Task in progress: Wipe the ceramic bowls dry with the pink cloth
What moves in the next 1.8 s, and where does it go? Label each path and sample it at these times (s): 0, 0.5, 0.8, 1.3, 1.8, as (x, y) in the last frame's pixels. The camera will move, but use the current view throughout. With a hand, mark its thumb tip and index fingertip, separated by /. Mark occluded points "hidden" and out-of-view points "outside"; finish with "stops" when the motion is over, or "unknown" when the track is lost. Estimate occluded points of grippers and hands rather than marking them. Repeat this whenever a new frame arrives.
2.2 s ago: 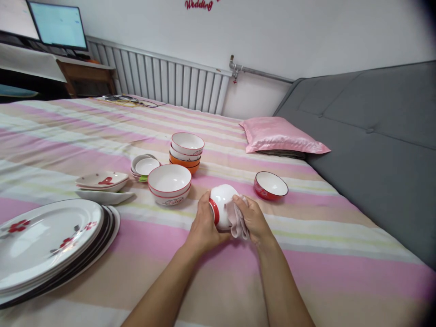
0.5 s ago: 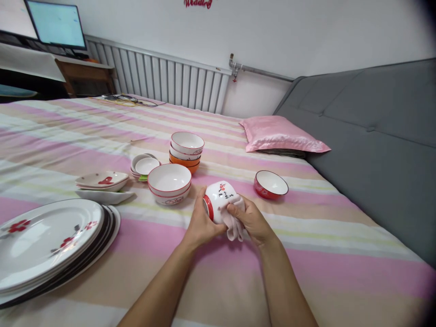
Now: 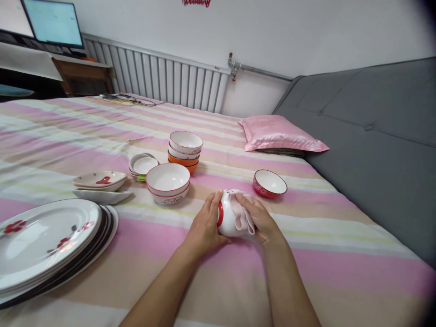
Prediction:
white ceramic bowl with red rim and base: (230, 213) (222, 203) (217, 201) (231, 210) (225, 203)
pink cloth: (243, 216) (233, 219) (231, 222) (246, 213) (238, 215)
left hand: (230, 241)/(223, 191) (230, 228)/(211, 189) (229, 223)/(207, 187) (231, 237)/(225, 192) (231, 226)/(216, 189)
right hand: (238, 194)/(233, 197) (226, 206)/(223, 205) (221, 216)/(221, 212) (245, 191)/(238, 197) (233, 201)/(228, 201)

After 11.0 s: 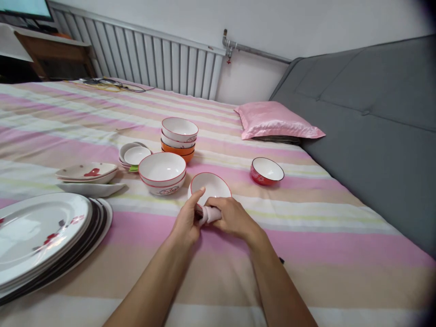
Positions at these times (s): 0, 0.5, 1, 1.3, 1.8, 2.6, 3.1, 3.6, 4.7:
white ceramic bowl with red rim and base: (209, 191) (215, 198) (220, 208) (220, 208) (219, 208) (219, 212) (220, 213) (223, 211) (226, 210)
pink cloth: (210, 214) (245, 188) (230, 190) (238, 184) (233, 188) (227, 207) (229, 206) (235, 201) (240, 193)
right hand: (211, 221)/(208, 218) (244, 195)/(239, 188) (226, 201)/(220, 179) (234, 191)/(230, 175) (236, 199)/(224, 178) (234, 209)/(210, 194) (234, 211)/(209, 197) (235, 208)/(215, 195) (239, 206)/(225, 188)

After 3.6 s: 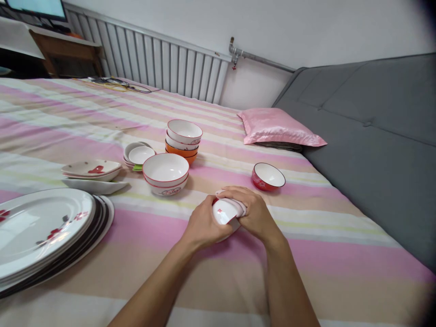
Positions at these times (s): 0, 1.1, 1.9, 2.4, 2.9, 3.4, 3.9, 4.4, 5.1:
pink cloth: (237, 205) (242, 197) (226, 210) (234, 209) (241, 201) (233, 208) (234, 209) (242, 201) (241, 196)
left hand: (228, 223)/(224, 206) (222, 224)/(221, 201) (235, 225)/(219, 187) (231, 233)/(213, 181) (229, 228)/(212, 181) (232, 232)/(214, 178) (230, 233)/(211, 181) (229, 231)/(211, 181) (229, 228)/(212, 178)
right hand: (236, 211)/(218, 197) (240, 210)/(227, 191) (217, 213)/(207, 198) (226, 222)/(213, 198) (239, 217)/(222, 194) (228, 208)/(215, 196) (227, 217)/(213, 199) (242, 216)/(224, 193) (238, 205)/(225, 187)

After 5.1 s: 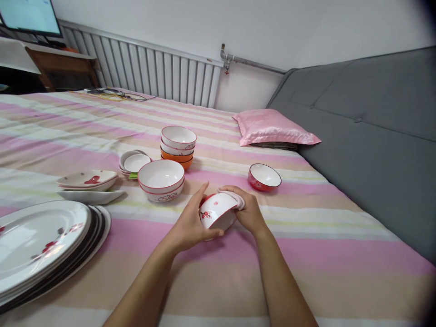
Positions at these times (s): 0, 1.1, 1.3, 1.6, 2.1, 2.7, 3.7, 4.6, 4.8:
pink cloth: (236, 199) (233, 202) (234, 200) (234, 200) (220, 213) (231, 203) (227, 207) (232, 206) (234, 204)
left hand: (224, 232)/(207, 182) (222, 227)/(205, 184) (220, 226)/(204, 184) (221, 226)/(205, 183) (219, 225)/(204, 182) (221, 223)/(205, 183) (220, 228)/(209, 182) stops
right hand: (233, 208)/(220, 191) (231, 213)/(216, 195) (235, 216)/(217, 194) (234, 213)/(218, 192) (216, 211)/(202, 201) (226, 214)/(214, 193) (221, 208)/(211, 195) (222, 217)/(213, 197) (229, 218)/(216, 195)

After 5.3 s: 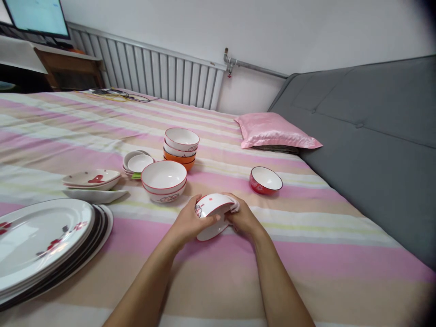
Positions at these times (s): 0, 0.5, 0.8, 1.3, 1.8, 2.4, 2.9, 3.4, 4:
pink cloth: (234, 204) (241, 194) (238, 195) (217, 204) (212, 217) (212, 218) (214, 223) (218, 217) (242, 191)
left hand: (219, 216)/(204, 196) (203, 191)/(207, 201) (204, 191)/(208, 198) (208, 197)/(212, 201) (212, 201)/(213, 208) (215, 200)/(207, 212) (216, 201)/(210, 210) (214, 197)/(214, 205) (206, 193)/(210, 203)
right hand: (228, 216)/(217, 196) (236, 197)/(238, 185) (234, 195)/(233, 188) (221, 211)/(209, 198) (224, 217)/(206, 202) (223, 219)/(212, 214) (211, 224)/(206, 226) (212, 204)/(211, 201) (249, 185)/(248, 182)

